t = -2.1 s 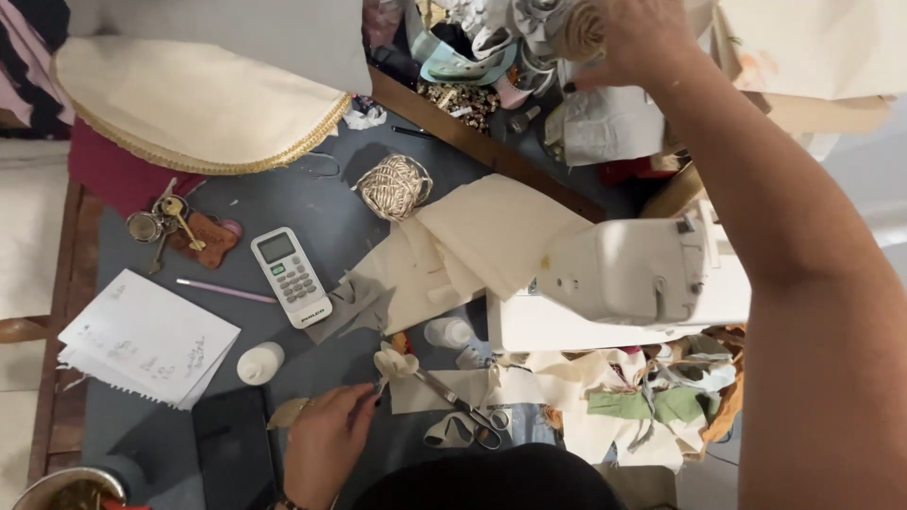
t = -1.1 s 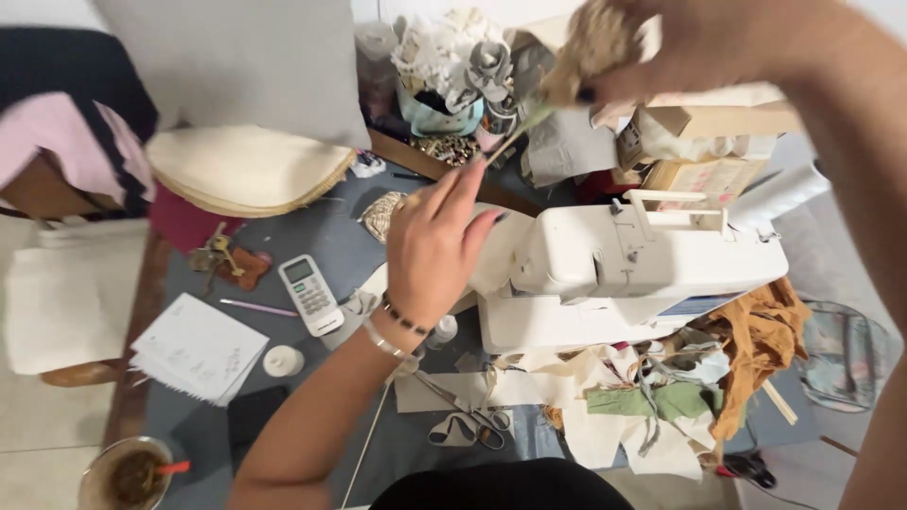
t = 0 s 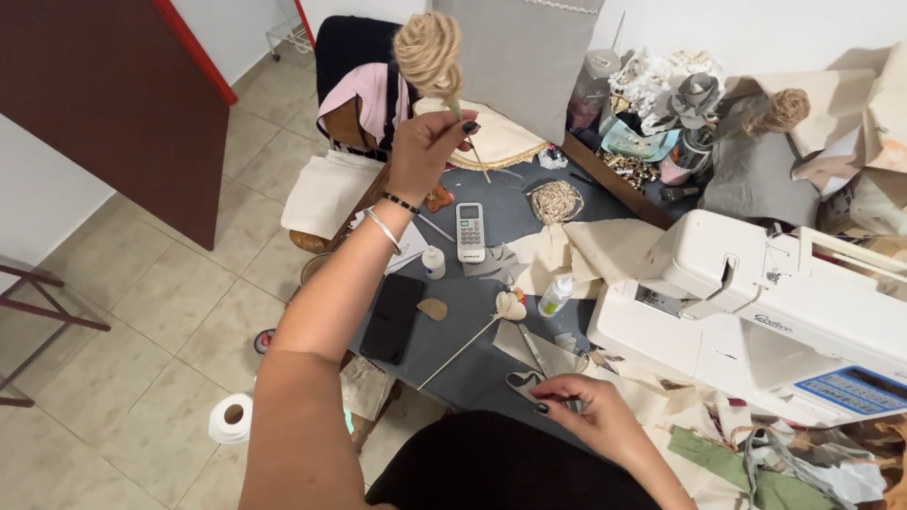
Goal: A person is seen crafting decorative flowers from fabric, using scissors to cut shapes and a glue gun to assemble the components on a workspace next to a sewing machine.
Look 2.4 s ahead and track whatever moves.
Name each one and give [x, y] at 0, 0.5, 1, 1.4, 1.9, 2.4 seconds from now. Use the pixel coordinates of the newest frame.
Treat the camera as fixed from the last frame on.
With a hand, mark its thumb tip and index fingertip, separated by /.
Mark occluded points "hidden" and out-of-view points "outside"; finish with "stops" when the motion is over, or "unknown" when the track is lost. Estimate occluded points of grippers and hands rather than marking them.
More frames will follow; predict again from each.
twine rose on a stick: [428, 54] [402, 45] [398, 52] [426, 46] [513, 130] [538, 74]
left hand: [470, 124]/[476, 120] [409, 90]/[392, 121] [402, 92]/[383, 120] [446, 106]/[443, 123] [526, 170]/[522, 150] [529, 109]/[530, 114]
right hand: [543, 406]/[533, 392] [540, 411]/[530, 400] [536, 412]/[527, 403] [540, 404]/[525, 390] [647, 321]/[645, 321] [572, 337]/[564, 340]

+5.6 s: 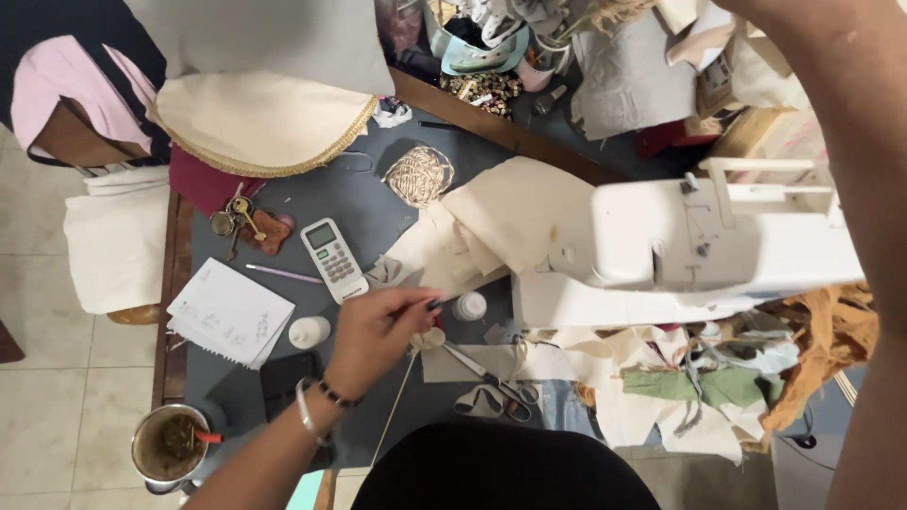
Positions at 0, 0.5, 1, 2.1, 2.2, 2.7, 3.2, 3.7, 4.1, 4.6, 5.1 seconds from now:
cream fabric flower on a stick: [427, 340] [421, 338] [421, 359] [421, 348] [429, 338] [416, 332] [393, 359] stops
metal scissors: [489, 378] [489, 378] [489, 378] [489, 378] [489, 378] [489, 378] [489, 378] [518, 388] [672, 399] [667, 383] [715, 416]
cream fabric strip: [493, 363] [493, 363] [493, 363] [493, 363] [493, 363] [493, 363] [493, 363] [491, 371] [600, 450] outside outside
left hand: [430, 303]/[436, 293] [403, 425]/[400, 460] outside [393, 451]/[373, 464] [408, 417]/[397, 410] [398, 379]/[382, 389] [424, 389]/[424, 382] [444, 370]/[444, 354] [563, 415]/[574, 394] [627, 469]/[637, 463] [586, 470]/[595, 443]

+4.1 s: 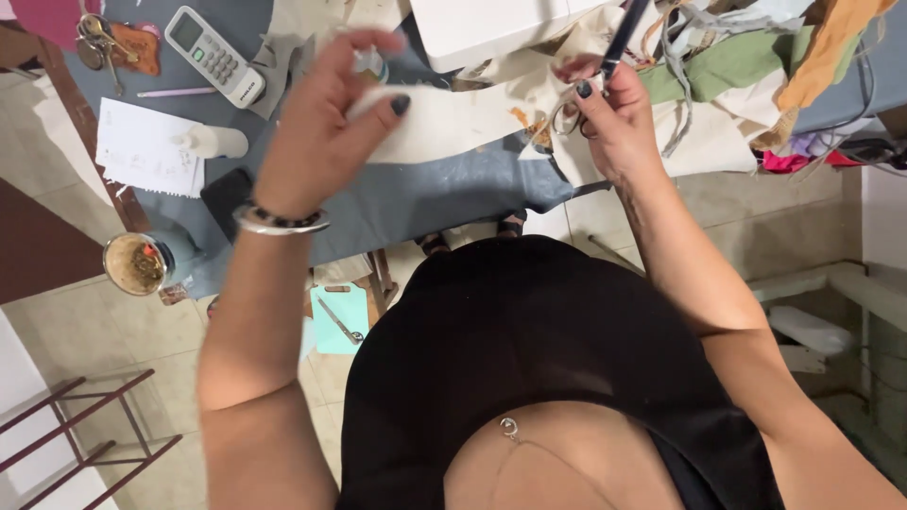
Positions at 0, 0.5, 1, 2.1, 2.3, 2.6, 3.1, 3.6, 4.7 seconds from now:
metal scissors: [607, 71] [596, 49] [646, 59] [618, 88] [551, 119] [538, 157] [559, 156] [521, 222] [496, 221]
cream fabric strip: [442, 122] [485, 110] [329, 99] [530, 174] [509, 226] [448, 255] [386, 240] [420, 226] [393, 208]
left hand: [399, 96]/[404, 63] [373, 79]/[402, 76] [244, 60]/[243, 15] [504, 245]/[508, 182] [472, 249]/[476, 190] [443, 277]/[393, 234] [417, 240]/[323, 207] [455, 239]/[364, 169] [433, 230]/[345, 168]
right hand: [576, 89]/[576, 80] [601, 57]/[585, 38] outside/[613, 53] [561, 156]/[574, 119] [534, 182]/[531, 151] [508, 228]/[486, 176] [564, 274]/[538, 204] [528, 304]/[517, 245] [509, 309]/[503, 245]

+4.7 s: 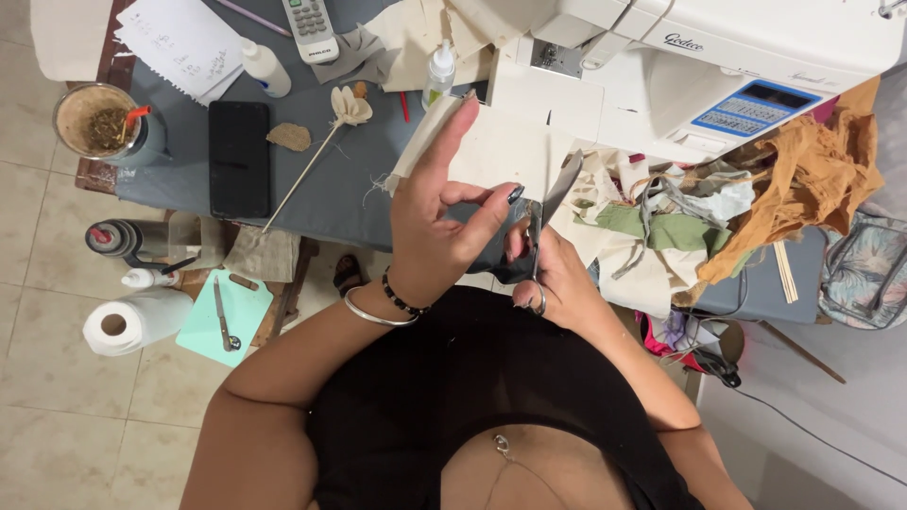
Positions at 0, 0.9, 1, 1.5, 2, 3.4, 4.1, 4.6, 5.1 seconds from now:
metal scissors: [536, 224] [540, 222] [541, 221] [539, 218] [547, 227] [551, 226] [544, 237] [543, 245] [536, 247]
cream fabric strip: [503, 152] [502, 146] [503, 146] [503, 144] [514, 160] [519, 160] [505, 178] [496, 182] [490, 202]
left hand: [507, 193]/[474, 107] [510, 189]/[467, 104] [515, 191]/[470, 102] [511, 185]/[476, 91] [512, 209]/[525, 116] [489, 194]/[575, 119] [461, 186]/[582, 156] [457, 197]/[573, 174] [466, 211]/[570, 190]
right hand: [524, 294]/[515, 257] [504, 276]/[526, 261] [504, 278]/[526, 263] [508, 284]/[527, 271] [517, 292]/[531, 266] [514, 298]/[540, 277] [524, 310]/[544, 287] [526, 315]/[553, 294] [530, 322]/[551, 291]

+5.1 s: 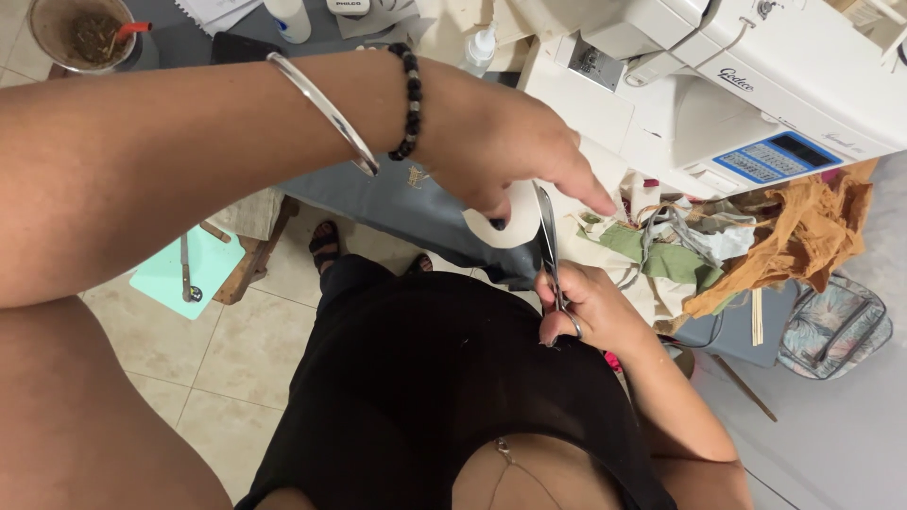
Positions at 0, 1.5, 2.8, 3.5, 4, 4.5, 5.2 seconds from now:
metal scissors: [550, 255] [559, 252] [613, 261] [581, 259] [478, 256] [473, 236] [467, 237]
cream fabric strip: [527, 205] [587, 154] [623, 108] [570, 118] [455, 60] [429, 95] [419, 103]
left hand: [501, 211]/[612, 209] [545, 171]/[603, 134] [583, 158]/[639, 147] [519, 146]/[590, 61] [418, 84]/outside [389, 125]/[452, 61] [378, 137]/[439, 67]
right hand: [531, 330]/[555, 302] [543, 326]/[573, 300] [619, 352]/[610, 296] [572, 328]/[565, 276] [475, 332]/[477, 293] [464, 319]/[478, 280] [447, 317]/[459, 275]

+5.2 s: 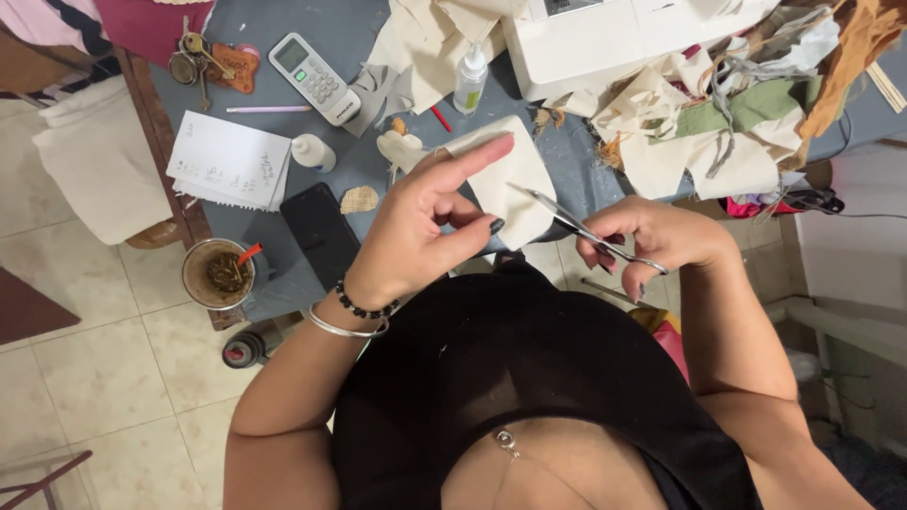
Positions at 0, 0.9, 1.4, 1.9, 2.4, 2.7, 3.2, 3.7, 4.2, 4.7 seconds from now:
metal scissors: [584, 232] [576, 242] [559, 244] [527, 231] [526, 225] [519, 220] [519, 220] [520, 218] stops
cream fabric strip: [507, 178] [520, 196] [523, 185] [508, 157] [503, 154] [500, 151] [500, 148] [494, 149] [484, 151] [473, 143]
left hand: [493, 223]/[506, 143] [506, 243]/[524, 165] [506, 236]/[520, 157] [507, 201]/[502, 140] [502, 195]/[491, 140] [504, 191]/[485, 142] [506, 186]/[478, 140] [501, 189]/[474, 146] [495, 192]/[463, 138] [487, 191]/[454, 124]
right hand: [617, 306]/[598, 265] [611, 308]/[579, 271] [592, 315]/[561, 277] [538, 313]/[525, 270] [526, 306]/[516, 268] [513, 292]/[506, 261] [501, 286]/[506, 260] [500, 284]/[510, 261] [503, 288]/[514, 260] [506, 291]/[517, 264]

